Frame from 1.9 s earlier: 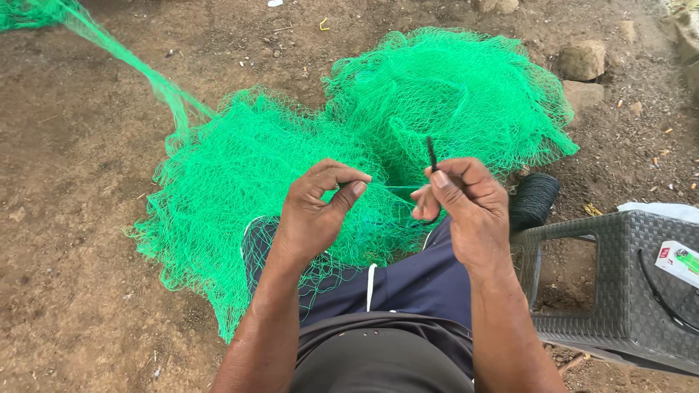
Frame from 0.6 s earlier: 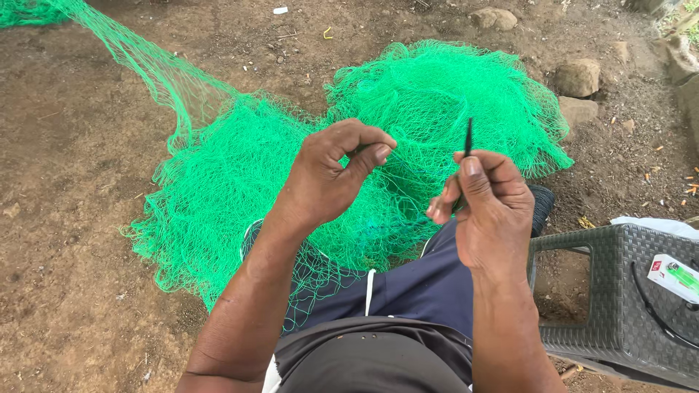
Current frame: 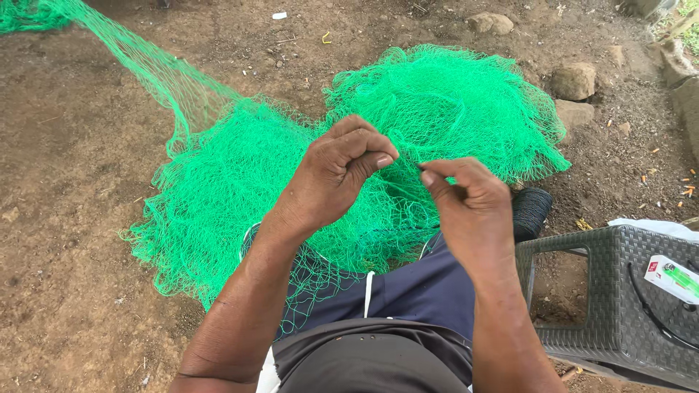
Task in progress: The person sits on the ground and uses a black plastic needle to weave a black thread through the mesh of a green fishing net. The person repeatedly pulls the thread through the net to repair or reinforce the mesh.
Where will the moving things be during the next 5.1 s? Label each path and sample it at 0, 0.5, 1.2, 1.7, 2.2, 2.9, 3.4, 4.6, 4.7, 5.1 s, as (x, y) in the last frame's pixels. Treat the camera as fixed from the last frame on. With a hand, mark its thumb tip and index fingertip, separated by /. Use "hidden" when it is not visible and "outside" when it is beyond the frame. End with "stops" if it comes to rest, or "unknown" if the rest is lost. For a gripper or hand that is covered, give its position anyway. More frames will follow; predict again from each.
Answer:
green fishing net: (382, 188) (371, 203) (324, 139) (327, 151) (333, 162) (400, 185) (393, 189) (383, 190) (384, 189) (372, 191)
black thread with needle tip: (421, 167) (384, 162) (383, 180) (401, 176) (433, 198) (457, 169) (474, 161) (439, 154) (438, 152) (399, 163)
left hand: (391, 160)/(393, 153) (382, 162)/(389, 152) (364, 171)/(371, 165) (400, 183)/(410, 181) (421, 183)/(435, 174) (393, 184)/(397, 164) (376, 178)/(380, 179) (382, 150)/(385, 149) (379, 151)/(382, 152) (377, 160)/(373, 155)
right hand: (426, 176)/(426, 168) (390, 172)/(390, 164) (388, 196)/(381, 174) (408, 190)/(409, 177) (449, 197)/(436, 178) (459, 175)/(453, 174) (471, 169)/(465, 166) (441, 165)/(433, 150) (442, 167)/(435, 148) (414, 173)/(412, 160)

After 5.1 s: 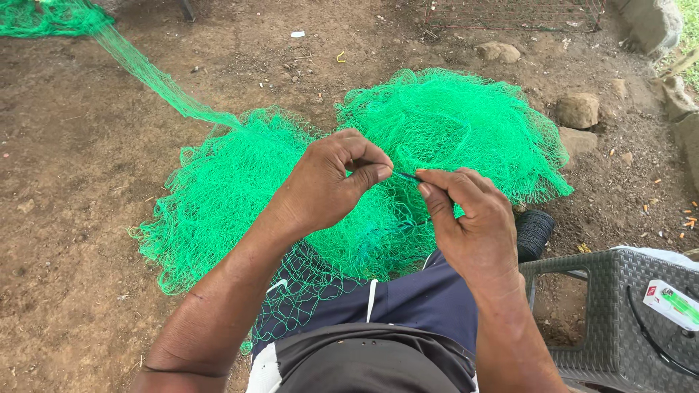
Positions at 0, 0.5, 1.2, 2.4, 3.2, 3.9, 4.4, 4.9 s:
green fishing net: (382, 202) (379, 202) (372, 194) (353, 155) (375, 153) (356, 140) (368, 167) (378, 182)
black thread with needle tip: (410, 177) (401, 184) (399, 124) (414, 170) (401, 136) (371, 126) (377, 151) (405, 168)
left hand: (389, 173)/(385, 168) (373, 179)/(376, 173) (391, 105)/(386, 104) (403, 167)/(402, 161) (396, 82)/(407, 77) (342, 55)/(353, 49) (383, 97)/(386, 97) (389, 156)/(392, 152)
right hand: (423, 187)/(422, 175) (412, 190)/(407, 181) (433, 164)/(436, 132) (429, 173)/(421, 156) (359, 189)/(360, 186) (500, 165)/(500, 159) (541, 150)/(540, 155) (481, 179)/(479, 157)

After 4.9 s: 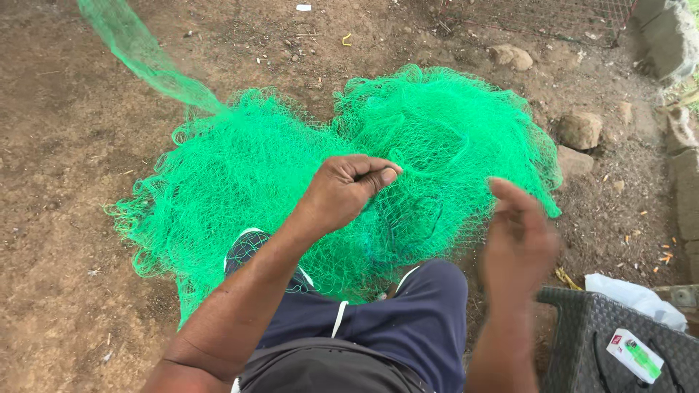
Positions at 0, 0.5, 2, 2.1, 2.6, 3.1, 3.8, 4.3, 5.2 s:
green fishing net: (377, 202) (357, 157) (363, 212) (363, 213) (361, 217) (355, 157) (348, 150) (358, 203) (359, 209)
black thread with needle tip: (410, 191) (389, 207) (422, 179) (416, 178) (390, 193) (382, 195) (381, 186) (441, 173) (400, 180)
left hand: (394, 175)/(398, 170) (392, 187)/(403, 187) (359, 196)/(361, 191) (358, 194)/(359, 188) (365, 192)/(370, 190) (378, 203)/(390, 189) (373, 188)/(382, 180) (367, 183)/(370, 169) (366, 185)/(368, 183)
right hand: (490, 212)/(493, 187) (387, 219)/(388, 201) (428, 191)/(425, 181) (424, 191)/(419, 182) (400, 203)/(396, 195) (393, 201)/(388, 196) (383, 199)/(381, 188) (439, 191)/(427, 185) (407, 190)/(405, 184)

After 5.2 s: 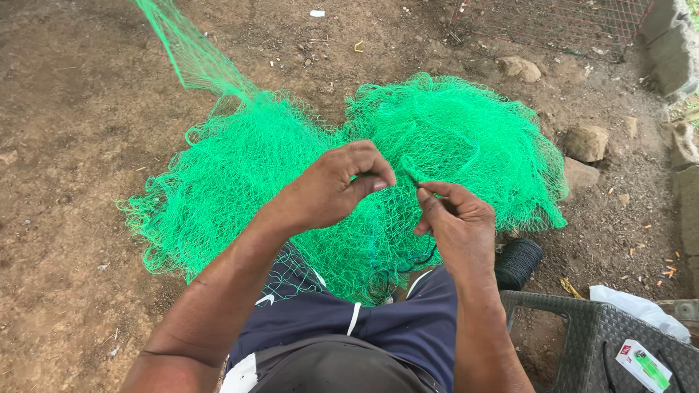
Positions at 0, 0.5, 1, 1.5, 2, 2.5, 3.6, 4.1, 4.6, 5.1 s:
black thread with needle tip: (415, 182) (404, 188) (401, 191) (417, 184) (441, 175) (397, 196) (401, 192) (438, 176) (394, 190) (399, 188)
left hand: (384, 185)/(387, 183) (399, 189)/(404, 184) (387, 163)/(391, 165) (397, 187)/(402, 176) (392, 176)/(391, 175) (394, 185)/(399, 182) (404, 178)/(408, 178) (376, 170)/(379, 169) (393, 178)/(395, 171) (386, 171)/(393, 172)
right hand: (422, 192)/(419, 186) (412, 197)/(407, 191) (433, 195)/(421, 188) (419, 199)/(416, 190) (443, 192)/(436, 187) (412, 204)/(407, 199) (406, 204)/(409, 183) (441, 194)/(438, 186) (403, 201)/(400, 195) (408, 198)/(402, 191)

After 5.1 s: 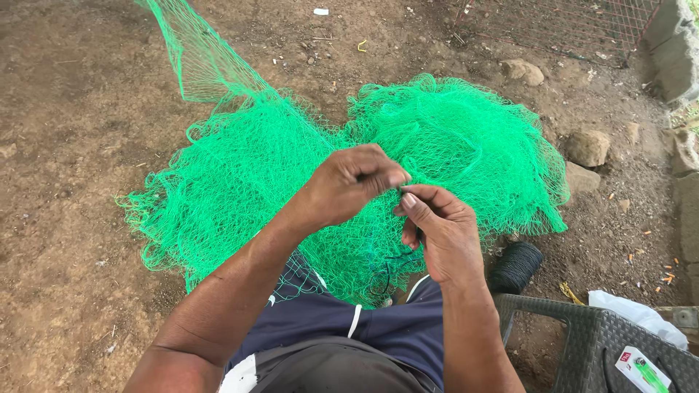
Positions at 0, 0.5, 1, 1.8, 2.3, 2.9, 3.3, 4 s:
green fishing net: (377, 213) (374, 215) (381, 195) (379, 209) (374, 197) (377, 208) (377, 195) (376, 219)
black thread with needle tip: (403, 190) (399, 182) (460, 177) (400, 187) (385, 175) (430, 177) (454, 170) (410, 184)
left hand: (391, 173)/(399, 174) (400, 165)/(405, 167) (380, 166)/(383, 165) (401, 173)/(411, 168) (379, 140)/(387, 145) (397, 177)/(404, 171) (391, 167)/(389, 162) (406, 189)/(416, 176)
right hand: (412, 200)/(406, 193) (395, 199)/(397, 181) (453, 194)/(444, 184) (406, 198)/(402, 192) (427, 208)/(416, 198) (431, 198)/(424, 188) (453, 192)/(445, 186) (420, 201)/(415, 192)

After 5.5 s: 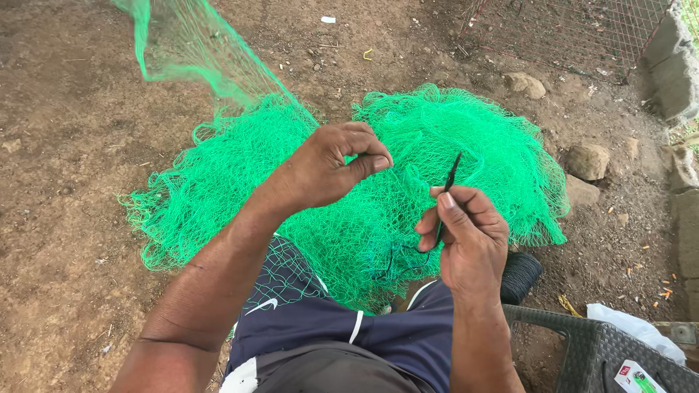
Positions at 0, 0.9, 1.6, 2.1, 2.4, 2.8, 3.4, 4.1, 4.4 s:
green fishing net: (380, 199) (380, 213) (379, 220) (379, 209) (379, 213) (378, 215) (378, 210) (379, 227) (380, 214)
black thread with needle tip: (451, 175) (403, 197) (407, 188) (440, 186) (445, 179) (402, 201) (395, 185) (434, 186) (458, 184)
left hand: (387, 167)/(387, 163) (397, 178)/(404, 172) (405, 180)/(412, 181) (389, 184)/(392, 182) (392, 192)/(391, 187) (403, 183)/(409, 179) (384, 156)/(392, 161) (404, 195)/(413, 180) (396, 193)/(400, 189)
right hand: (446, 198)/(438, 192) (415, 208)/(408, 198) (417, 210)/(417, 192) (447, 208)/(436, 201) (451, 200)/(445, 197) (421, 213)/(417, 205) (429, 215)/(420, 209) (445, 214)/(439, 206) (464, 210)/(455, 206)

